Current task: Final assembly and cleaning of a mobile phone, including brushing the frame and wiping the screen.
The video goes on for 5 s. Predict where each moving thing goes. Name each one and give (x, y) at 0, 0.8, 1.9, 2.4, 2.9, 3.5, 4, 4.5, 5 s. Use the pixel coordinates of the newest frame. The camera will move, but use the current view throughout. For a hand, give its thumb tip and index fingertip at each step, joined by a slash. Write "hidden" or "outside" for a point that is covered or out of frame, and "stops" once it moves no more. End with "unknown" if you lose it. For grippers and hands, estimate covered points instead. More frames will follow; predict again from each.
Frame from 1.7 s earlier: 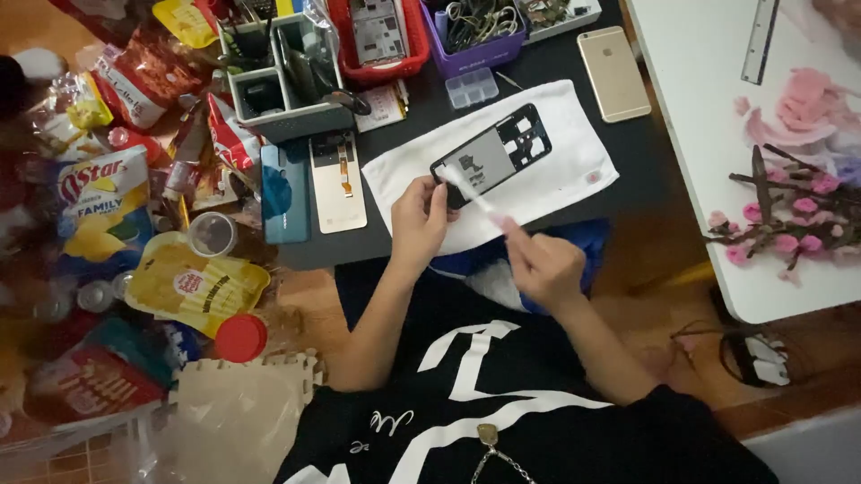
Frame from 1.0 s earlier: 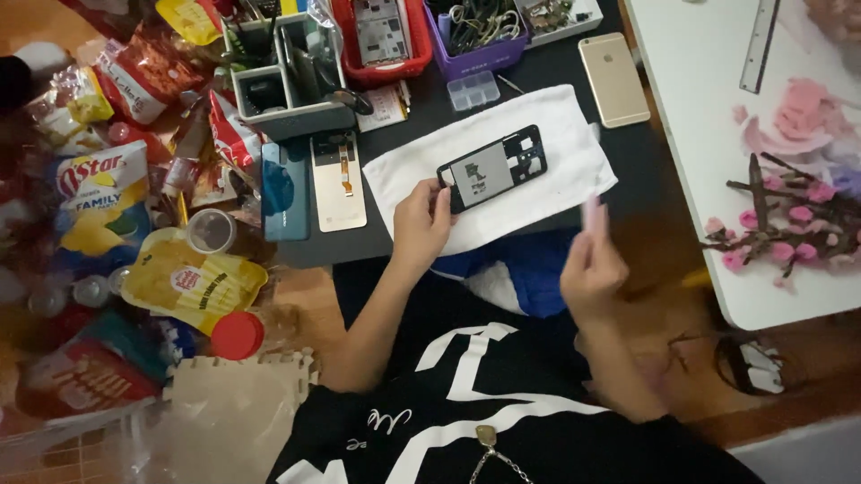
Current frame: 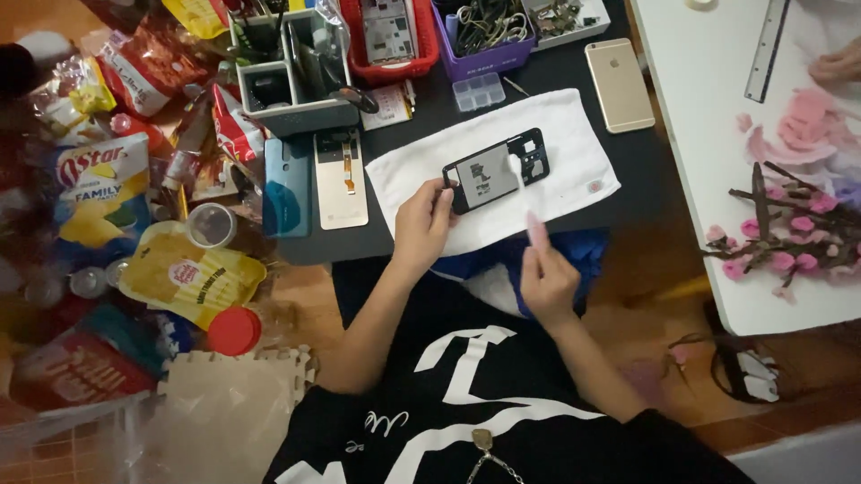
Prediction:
pink and white toothbrush: (531, 219) (514, 241) (583, 177) (582, 156) (580, 157) (583, 157) (541, 210) (512, 214) (527, 204)
black phone frame with silver label: (496, 171) (475, 151) (342, 178) stops
gray and black phone screen assembly: (390, 30) (390, 30) (390, 30) (390, 30) (378, 1) (432, 8) (486, 188) stops
left hand: (447, 189)/(453, 184) (436, 193)/(441, 184) (363, 229)/(350, 236) (430, 126)/(428, 117) (393, 30)/(389, 23) (422, 10)/outside (457, 173)/(462, 164) (454, 173)/(456, 170) (450, 176)/(454, 173)
right hand: (533, 248)/(530, 227) (534, 265)/(524, 249) (564, 217)/(587, 196) (571, 192)/(588, 171) (571, 194)/(587, 173) (572, 195)/(590, 174) (555, 238)/(559, 217) (524, 236)/(514, 217) (529, 228)/(523, 200)

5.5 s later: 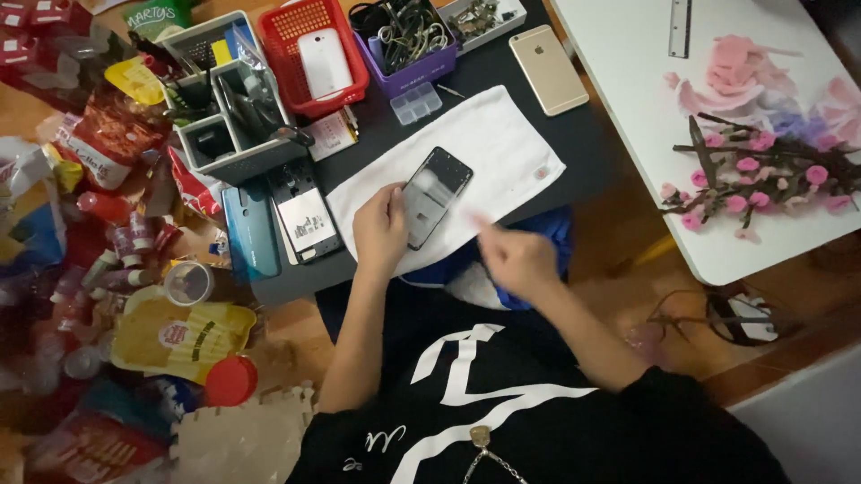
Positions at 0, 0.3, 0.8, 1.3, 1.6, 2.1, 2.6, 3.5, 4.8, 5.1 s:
pink and white toothbrush: (475, 219) (465, 230) (489, 221) (478, 227) (463, 238) (456, 230) (451, 231) (449, 231) (467, 198) (470, 201)
right hand: (487, 238)/(474, 221) (482, 252)/(468, 231) (497, 243)/(488, 217) (490, 246)/(480, 227) (473, 260)/(464, 237) (467, 256)/(459, 231) (465, 258)/(456, 231) (462, 259)/(455, 232) (485, 224)/(474, 198) (485, 229)/(480, 204)

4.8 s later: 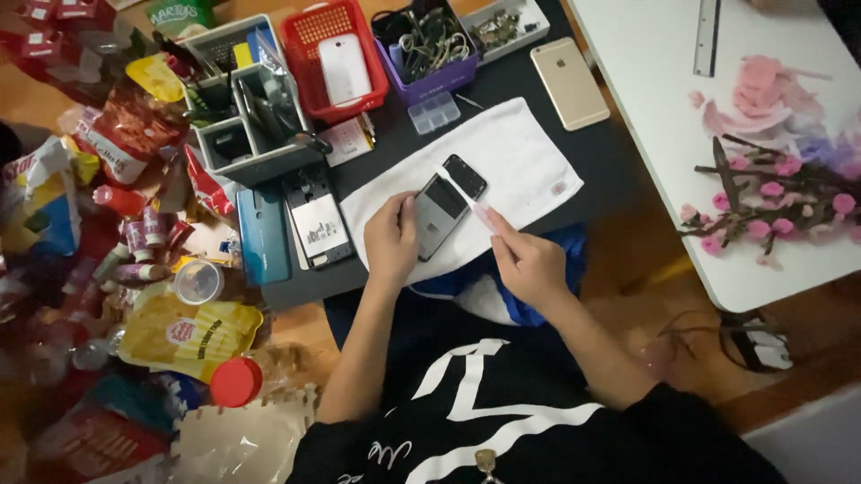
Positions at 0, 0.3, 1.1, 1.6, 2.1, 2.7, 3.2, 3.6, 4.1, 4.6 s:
pink and white toothbrush: (482, 211) (485, 214) (529, 209) (487, 237) (511, 219) (491, 231) (510, 222) (503, 219) (489, 223) (483, 251)
left hand: (409, 199)/(416, 194) (408, 200)/(415, 193) (461, 259)/(432, 183) (457, 254)/(436, 183) (456, 255)/(437, 188) (455, 253)/(440, 188) (457, 254)/(430, 179) stops
right hand: (499, 239)/(489, 212) (499, 243)/(494, 218) (534, 237)/(534, 212) (506, 259)/(495, 240) (525, 245)/(517, 222) (508, 255)/(498, 234) (522, 247)/(514, 226) (514, 244)/(505, 225) (504, 248)/(493, 222) (491, 275)/(487, 249)

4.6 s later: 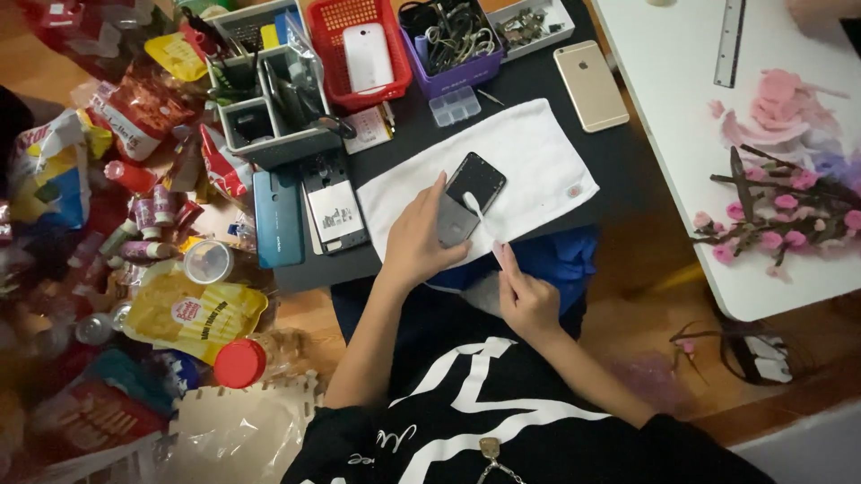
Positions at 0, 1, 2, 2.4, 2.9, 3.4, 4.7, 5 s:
pink and white toothbrush: (496, 246) (487, 240) (508, 232) (520, 217) (488, 250) (517, 197) (507, 212) (509, 210)
right hand: (502, 271)/(500, 244) (498, 268)/(494, 244) (520, 252)/(509, 234) (531, 243)/(522, 218) (505, 263)/(490, 244) (532, 214)/(520, 193) (528, 216)/(523, 205) (530, 213)/(524, 202)

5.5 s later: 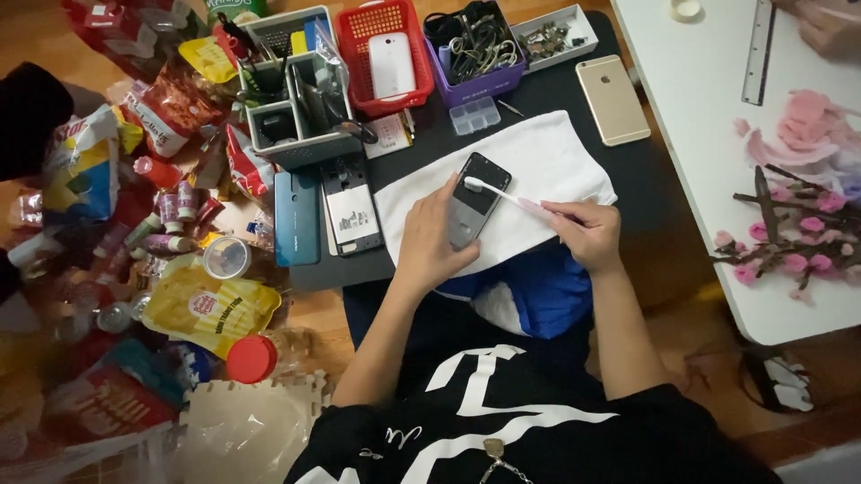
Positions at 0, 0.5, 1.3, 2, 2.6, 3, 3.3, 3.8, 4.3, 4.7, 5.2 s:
pink and white toothbrush: (529, 204) (524, 206) (520, 210) (520, 207) (521, 197) (525, 199) (528, 198) (540, 196) (623, 233) (598, 209) (584, 198)
left hand: (476, 246)/(453, 173) (476, 245)/(456, 173) (477, 242)/(455, 173) (477, 244)/(454, 174) (477, 242)/(454, 174) (478, 244)/(455, 176) (478, 244)/(455, 179) (482, 244)/(455, 177) (476, 322)/(466, 325) (424, 272)/(407, 263) (414, 242)/(402, 235)
right hand: (547, 213)/(543, 202) (541, 211)/(537, 202) (536, 213)/(530, 205) (532, 211)/(529, 201) (539, 207)/(538, 197) (548, 208)/(545, 196) (547, 209)/(544, 196) (557, 207)/(551, 184) (602, 248)/(598, 237) (601, 234)/(600, 220) (592, 224)/(590, 208)

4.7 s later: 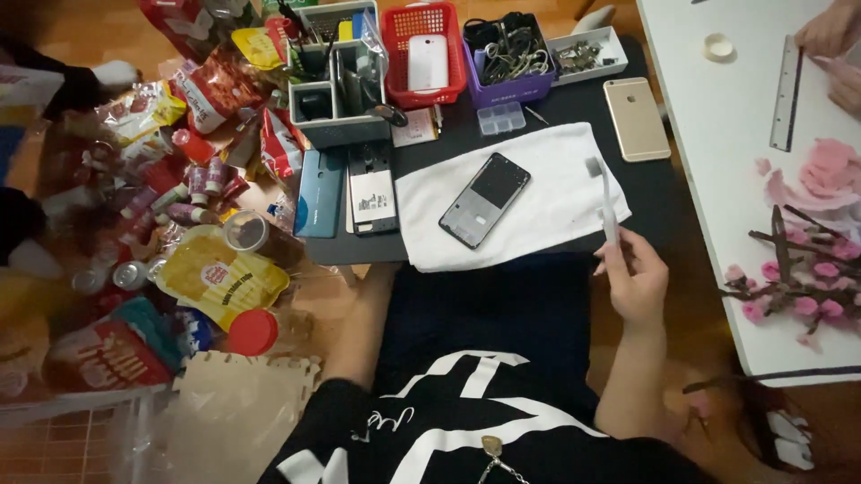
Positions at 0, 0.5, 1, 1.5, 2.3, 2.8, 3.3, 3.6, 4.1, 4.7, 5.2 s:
pink and white toothbrush: (609, 221) (596, 209) (599, 215) (594, 219) (588, 220) (582, 225) stops
left hand: (432, 265)/(416, 256) (426, 236)/(415, 230) (395, 239)/(389, 233) (388, 242)/(384, 236) (386, 248)/(383, 241) (381, 245)/(379, 237) (380, 244)/(378, 236) (381, 240)/(380, 231) (385, 227)/(384, 218) (372, 236)/(370, 228) (415, 216)/(408, 206)
right hand: (610, 245)/(610, 232) (601, 235)/(601, 219) (607, 240)/(604, 225) (601, 245)/(598, 230) (596, 246)/(593, 231) (590, 249)/(589, 233) (586, 251)/(585, 235) (589, 251)/(586, 234) (591, 248)/(585, 231) stops

